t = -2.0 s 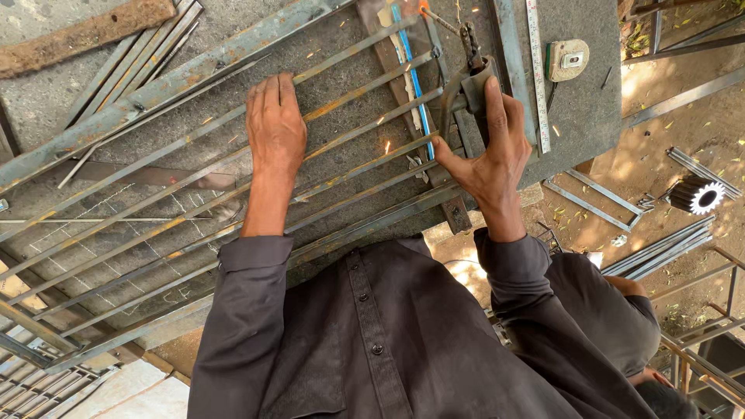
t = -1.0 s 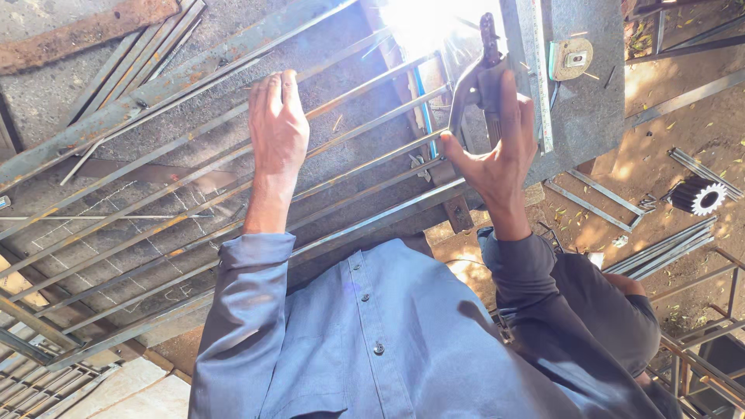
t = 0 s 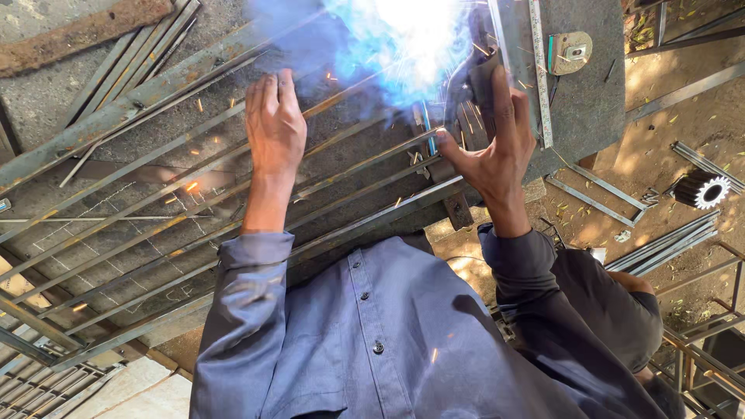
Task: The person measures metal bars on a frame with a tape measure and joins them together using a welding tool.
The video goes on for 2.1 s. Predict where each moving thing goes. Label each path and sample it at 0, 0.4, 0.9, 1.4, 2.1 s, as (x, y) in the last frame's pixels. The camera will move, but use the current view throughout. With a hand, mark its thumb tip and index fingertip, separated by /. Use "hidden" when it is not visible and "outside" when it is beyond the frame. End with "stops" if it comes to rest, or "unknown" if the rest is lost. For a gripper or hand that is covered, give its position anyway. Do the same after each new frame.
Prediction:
left hand: (284, 92)/(283, 69) (285, 93)/(284, 66) (283, 89)/(282, 66) (283, 93)/(283, 68) (312, 77)/(308, 60)
right hand: (439, 131)/(500, 73) (438, 131)/(499, 71) (440, 129)/(495, 72) (443, 134)/(511, 76) (641, 63)/(681, 65)

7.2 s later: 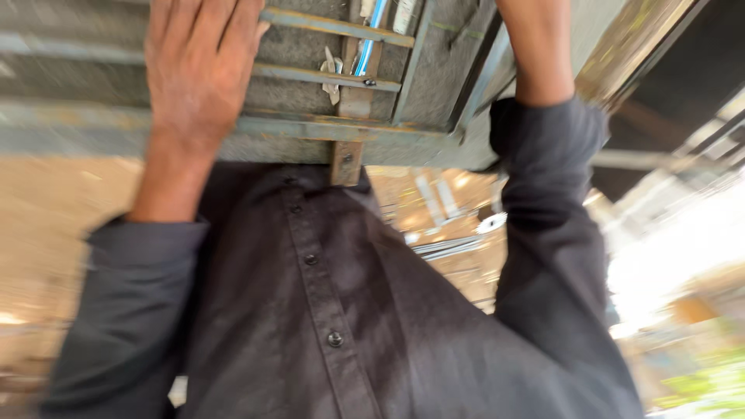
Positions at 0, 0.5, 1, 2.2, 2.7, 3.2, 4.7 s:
cream tape measure: hidden (432, 19) (436, 19) hidden (407, 41) (406, 49) (523, 64)

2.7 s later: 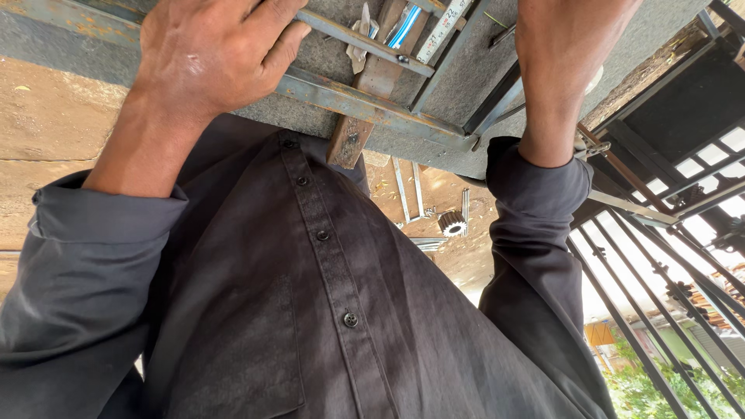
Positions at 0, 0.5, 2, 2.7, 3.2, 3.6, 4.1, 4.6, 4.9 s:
welding electrode holder: hidden hidden hidden hidden (620, 125) (544, 116) (535, 171) (441, 253) (431, 238)
cream tape measure: (442, 30) (443, 38) (593, 73) (611, 20) (598, 53) stops
left hand: (286, 25)/(293, 0) (287, 29)/(287, 7) (288, 3)/outside outside outside outside outside outside outside
right hand: outside outside/(590, 13) (620, 13)/(640, 23) (579, 88)/(591, 90) (543, 99)/(563, 106) (513, 117)/(531, 131) (500, 163)/(514, 174) (403, 192)/(436, 204) (403, 224)/(441, 235)

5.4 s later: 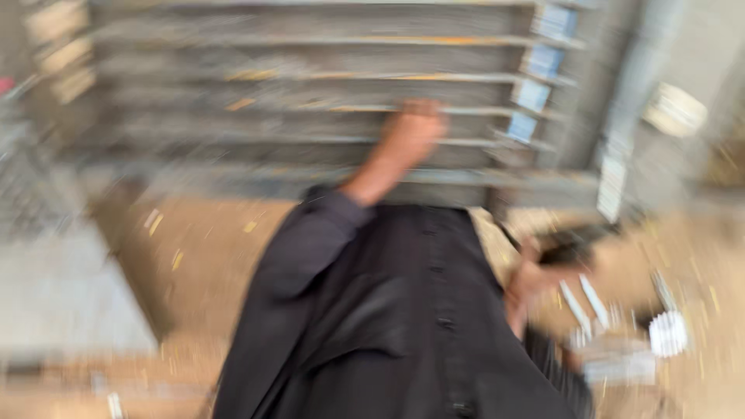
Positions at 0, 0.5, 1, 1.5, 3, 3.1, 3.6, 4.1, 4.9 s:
welding electrode holder: (570, 248) (576, 206) (568, 197) (575, 193) (589, 199) (592, 196) (581, 193) stops
left hand: (434, 125)/(437, 113) (418, 127)/(426, 107) (425, 125)/(429, 106) (423, 129)/(424, 115) (429, 128)/(426, 114) (424, 131)/(425, 114) (430, 128)/(429, 112) stops
right hand: (530, 241)/(594, 259) (506, 215)/(580, 216) (500, 209)/(574, 195) (501, 208)/(575, 193) (514, 205)/(589, 196) (515, 206)/(591, 198) (507, 205)/(583, 191) stops

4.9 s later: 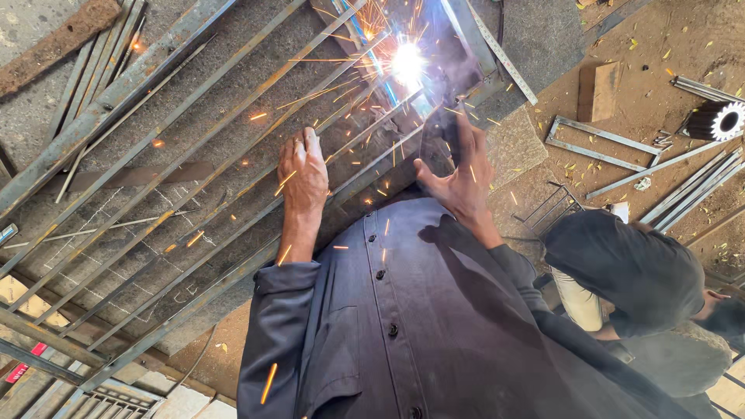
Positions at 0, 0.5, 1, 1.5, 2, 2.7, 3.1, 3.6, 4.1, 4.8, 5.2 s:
welding electrode holder: (452, 121) (450, 120) (471, 152) (465, 148) (462, 144) stops
left hand: (316, 139)/(307, 128) (316, 139)/(306, 128) (315, 138)/(307, 127) (344, 155)/(334, 137) stops
right hand: (414, 164)/(460, 111) (414, 164)/(463, 110) (434, 186)/(482, 143) (428, 182)/(478, 140) (426, 180)/(474, 137) (423, 179)/(468, 136) stops

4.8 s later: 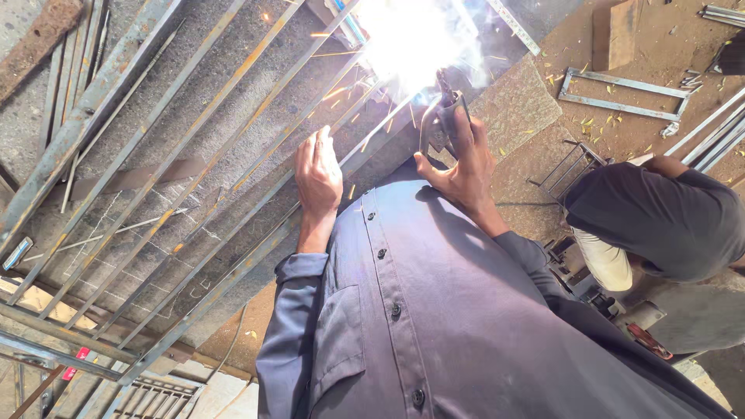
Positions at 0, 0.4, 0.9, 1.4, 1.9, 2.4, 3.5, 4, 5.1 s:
welding electrode holder: (451, 116) (450, 116) (450, 116) (449, 115) (450, 113) (498, 130) (615, 110) (685, 119) hidden
cream tape measure: (514, 26) (514, 26) (514, 26) (514, 26) (514, 26) (514, 26) outside outside outside
left hand: (329, 141)/(325, 126) (330, 141)/(325, 126) (331, 140)/(325, 125) (330, 141)/(325, 126) (331, 140)/(325, 126) (332, 139)/(328, 125) (552, 53)/(541, 52) outside (169, 382)/(168, 378)
right hand: (418, 158)/(459, 106) (417, 157)/(455, 106) (418, 158)/(459, 106) (416, 158)/(459, 105) (418, 157)/(453, 109) (451, 161)/(513, 122) (587, 112)/(652, 98) (675, 110)/(681, 91) outside

